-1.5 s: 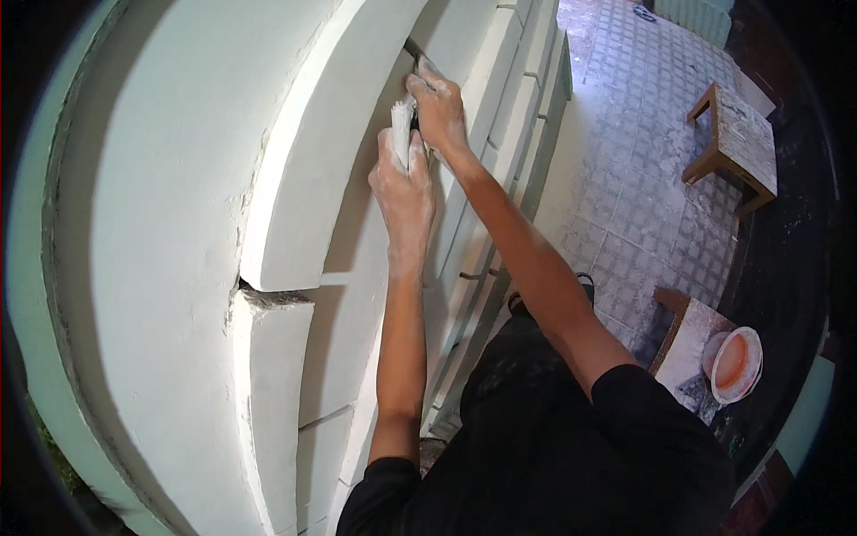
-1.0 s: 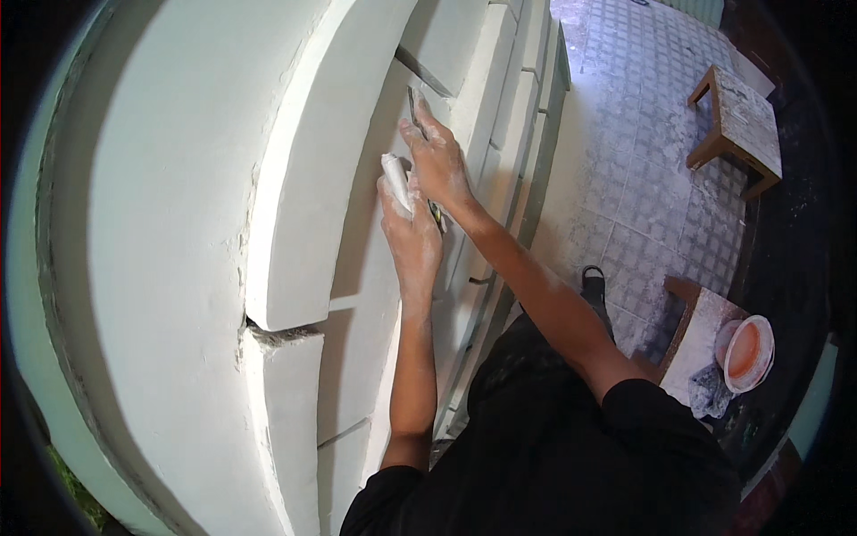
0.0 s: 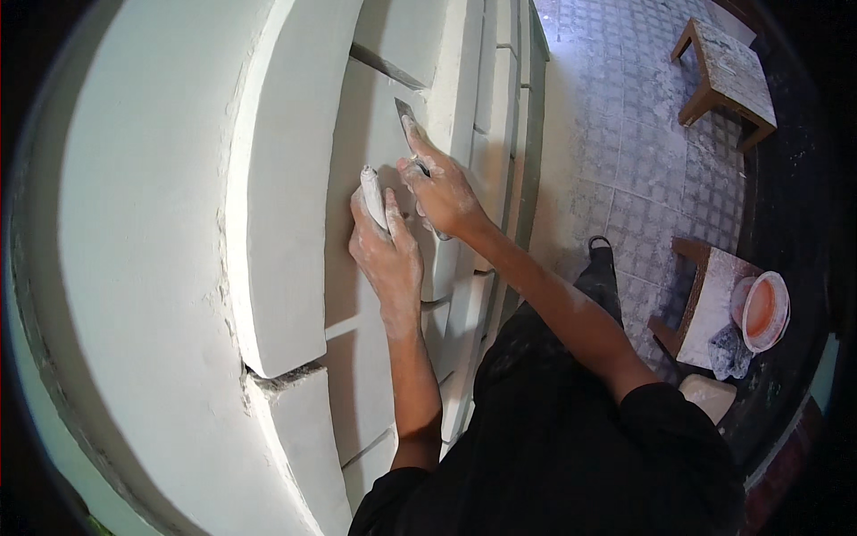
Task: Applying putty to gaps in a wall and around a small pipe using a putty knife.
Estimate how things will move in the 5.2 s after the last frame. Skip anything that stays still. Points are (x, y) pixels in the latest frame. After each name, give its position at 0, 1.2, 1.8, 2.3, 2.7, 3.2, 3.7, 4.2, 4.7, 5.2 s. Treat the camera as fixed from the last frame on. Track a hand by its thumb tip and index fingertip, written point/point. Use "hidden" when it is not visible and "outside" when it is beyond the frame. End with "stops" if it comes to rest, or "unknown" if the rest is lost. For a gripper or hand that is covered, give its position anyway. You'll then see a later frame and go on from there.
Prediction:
putty knife with black and yellow handle: (416, 155) (431, 132) (435, 143) (429, 152) (429, 151) (437, 144) (405, 143) (401, 137) (399, 141) (394, 121)
white rolled sandpaper: (374, 198) (429, 220) (444, 222) (442, 232) (445, 232) (446, 225) (444, 236) (443, 228) (442, 233) (444, 222)
left hand: (389, 198)/(373, 188) (431, 242)/(416, 208) (439, 244)/(430, 207) (440, 251)/(429, 211) (443, 243)/(434, 216) (443, 241)/(435, 210) (445, 243)/(434, 214) (442, 247)/(428, 216) (440, 243)/(428, 216) (439, 241)/(428, 214)
right hand: (401, 163)/(412, 121) (415, 140)/(424, 108) (418, 151)/(426, 118) (412, 156)/(422, 122) (415, 157)/(421, 118) (418, 152)/(429, 123) (387, 156)/(398, 112) (385, 146)/(397, 105) (382, 148)/(390, 104) (372, 128)/(386, 90)

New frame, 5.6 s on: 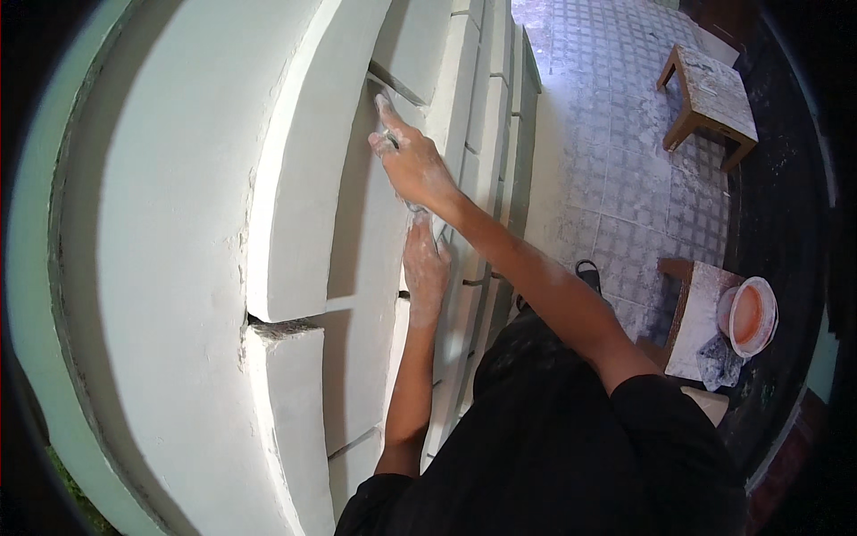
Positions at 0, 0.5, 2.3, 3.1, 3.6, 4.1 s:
putty knife with black and yellow handle: (390, 135) (392, 136) (699, 290) hidden hidden (668, 83)
white rolled sandpaper: (438, 229) (438, 232) hidden (550, 155) (556, 165) (544, 57)
left hand: (435, 243)/(424, 216) (438, 245)/(426, 217) (535, 299)/(531, 294) (559, 162)/(549, 165) (562, 164)/(555, 160) (547, 65)/(537, 63)
right hand: (373, 139)/(385, 105) (375, 135)/(387, 100) (694, 283)/(691, 287) (691, 220)/(692, 228) (694, 195)/(692, 196) (656, 82)/(658, 83)

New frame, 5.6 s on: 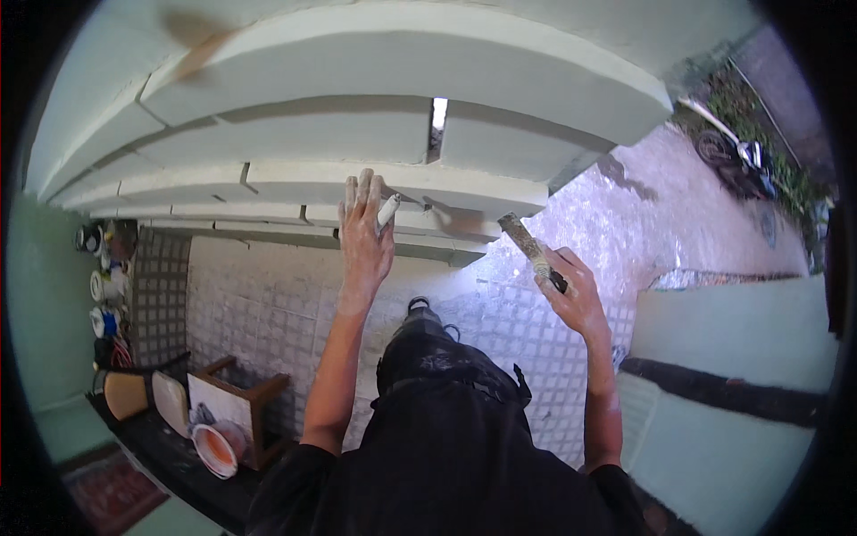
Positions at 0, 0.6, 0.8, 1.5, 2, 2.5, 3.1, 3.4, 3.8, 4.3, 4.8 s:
putty knife with black and yellow handle: (540, 263) (565, 209) (565, 200) (555, 197) (544, 190) (531, 187) (530, 186) (536, 187) (530, 185) (577, 203) (555, 185)
white rolled sandpaper: (387, 212) (411, 198) (514, 216) (536, 196) (467, 193) (466, 188) (470, 189) (466, 189) (467, 191) (462, 192) (459, 191)
left hand: (386, 219)/(378, 176) (415, 206)/(400, 176) (514, 218)/(490, 184) (535, 214)/(511, 178) (455, 206)/(450, 171) (456, 208)/(451, 169) (463, 209)/(453, 170) (461, 210)/(450, 170) (463, 213)/(450, 170) (455, 209)/(445, 171) (457, 209)/(442, 171)
right hand: (541, 279)/(542, 248) (582, 233)/(567, 205) (583, 225)/(565, 199) (567, 210)/(547, 178) (562, 205)/(535, 176) (548, 201)/(519, 170) (543, 200)/(514, 167) (550, 203)/(522, 173) (548, 198)/(522, 173) (580, 210)/(557, 177) (560, 196)/(555, 181)

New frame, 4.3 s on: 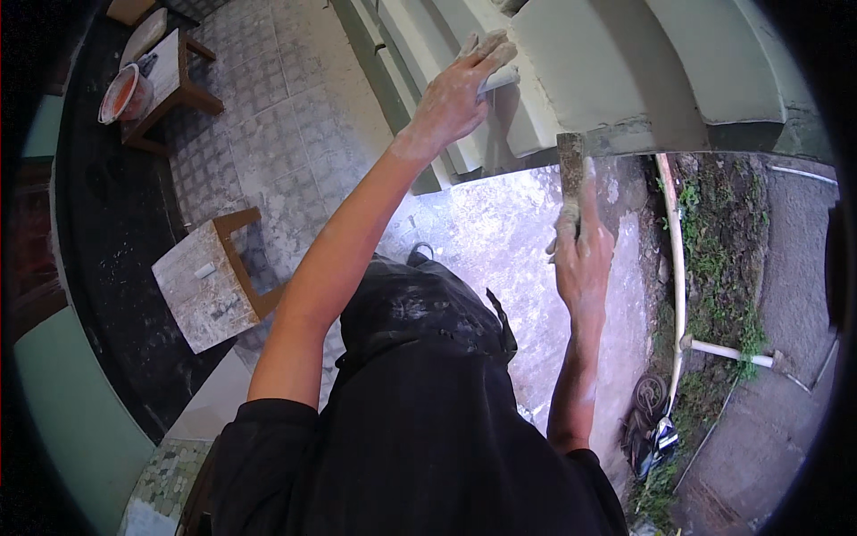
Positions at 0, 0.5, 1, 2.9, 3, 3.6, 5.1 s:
putty knife with black and yellow handle: (570, 204) (572, 170) (565, 154) (565, 157) (566, 157) (562, 128) (651, 204)
white rolled sandpaper: (499, 79) (498, 78) (498, 79) (499, 82) (500, 82) (504, 82) (550, 112)
left hand: (476, 86)/(511, 47) (477, 91)/(509, 47) (478, 92)/(509, 48) (477, 98)/(506, 50) (477, 100)/(505, 52) (478, 94)/(510, 49) (559, 109)/(545, 105)
right hand: (566, 213)/(585, 162) (566, 181)/(576, 171) (560, 163)/(562, 178) (559, 161)/(556, 169) (559, 163)/(556, 172) (558, 131)/(556, 143) (673, 185)/(664, 166)

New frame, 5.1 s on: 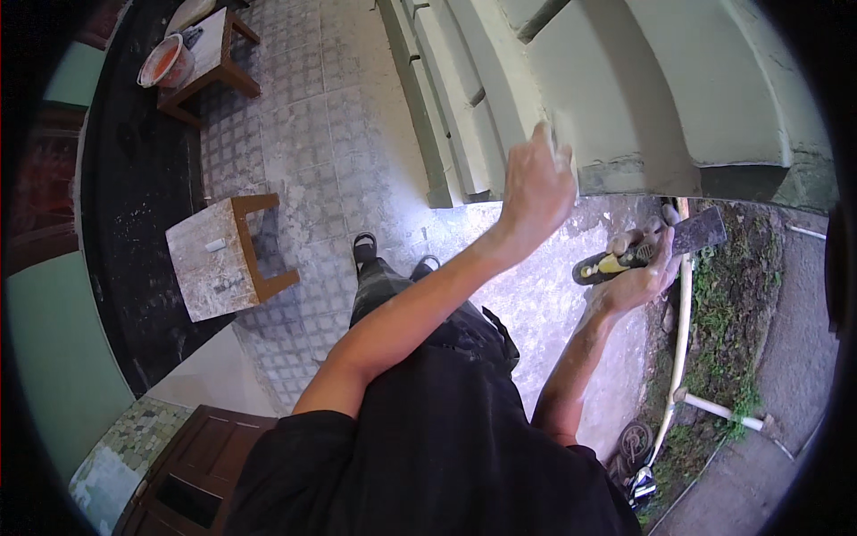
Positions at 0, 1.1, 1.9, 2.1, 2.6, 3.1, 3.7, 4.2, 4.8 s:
putty knife with black and yellow handle: (645, 249) (623, 228) (615, 228) (611, 227) (611, 230) (606, 233) (600, 244) (545, 279) (536, 269)
white rolled sandpaper: (554, 145) (542, 87) (544, 90) (546, 115) (550, 139) (558, 122) (527, 125) (511, 142) (519, 114)
left hand: (563, 143)/(552, 137) (547, 101)/(528, 79) (548, 94)/(533, 79) (548, 120)/(534, 105) (557, 142)/(540, 126) (554, 127)/(535, 104) (530, 111)/(514, 93) (513, 149)/(502, 143) (517, 123)/(506, 114)
right hand: (671, 233)/(665, 211) (634, 206)/(630, 199) (628, 202)/(615, 209) (625, 203)/(613, 203) (627, 201)/(610, 211) (619, 208)/(606, 221) (613, 222)/(602, 232) (553, 261)/(558, 235) (540, 251)/(526, 249)

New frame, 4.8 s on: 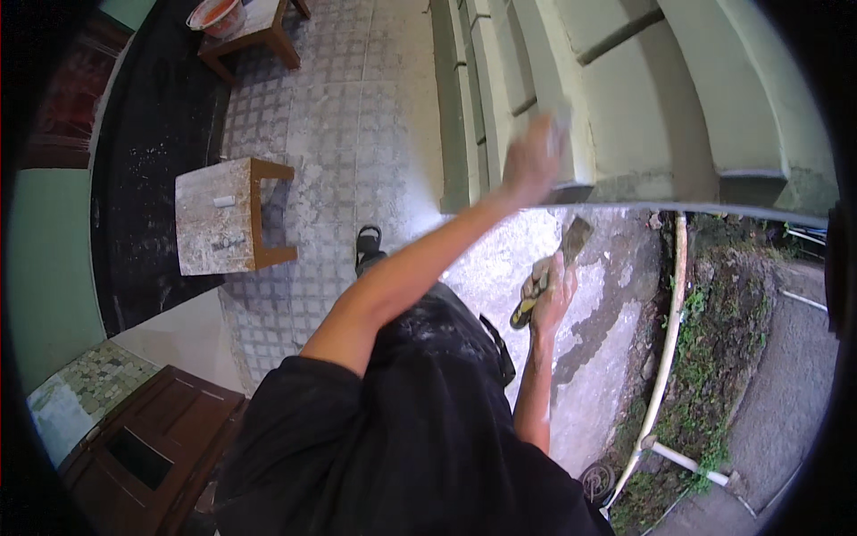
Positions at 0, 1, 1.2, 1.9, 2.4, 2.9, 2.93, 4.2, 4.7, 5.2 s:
putty knife with black and yellow handle: (552, 272) (547, 280) (544, 290) (550, 293) (644, 219) (642, 219) (642, 215) (579, 195) (582, 206) (575, 211)
white rolled sandpaper: (561, 127) (530, 168) (538, 197) (534, 175) (531, 161) (527, 149) (528, 142) (523, 111) (531, 117) (516, 179)
left hand: (558, 135)/(549, 126) (527, 142)/(541, 145) (527, 165)/(539, 169) (525, 139)/(533, 133) (530, 145)/(533, 145) (529, 135)/(534, 135) (526, 139)/(533, 142) (519, 108)/(526, 111) (527, 108)/(536, 116) (503, 167)/(510, 167)
right hand: (559, 255)/(545, 252) (554, 262)/(538, 276) (553, 270)/(537, 279) (556, 277)/(544, 286) (626, 181)/(664, 190) (629, 179)/(652, 188) (628, 179)/(652, 187) (567, 192)/(579, 168) (567, 203)/(571, 192) (560, 204)/(561, 194)

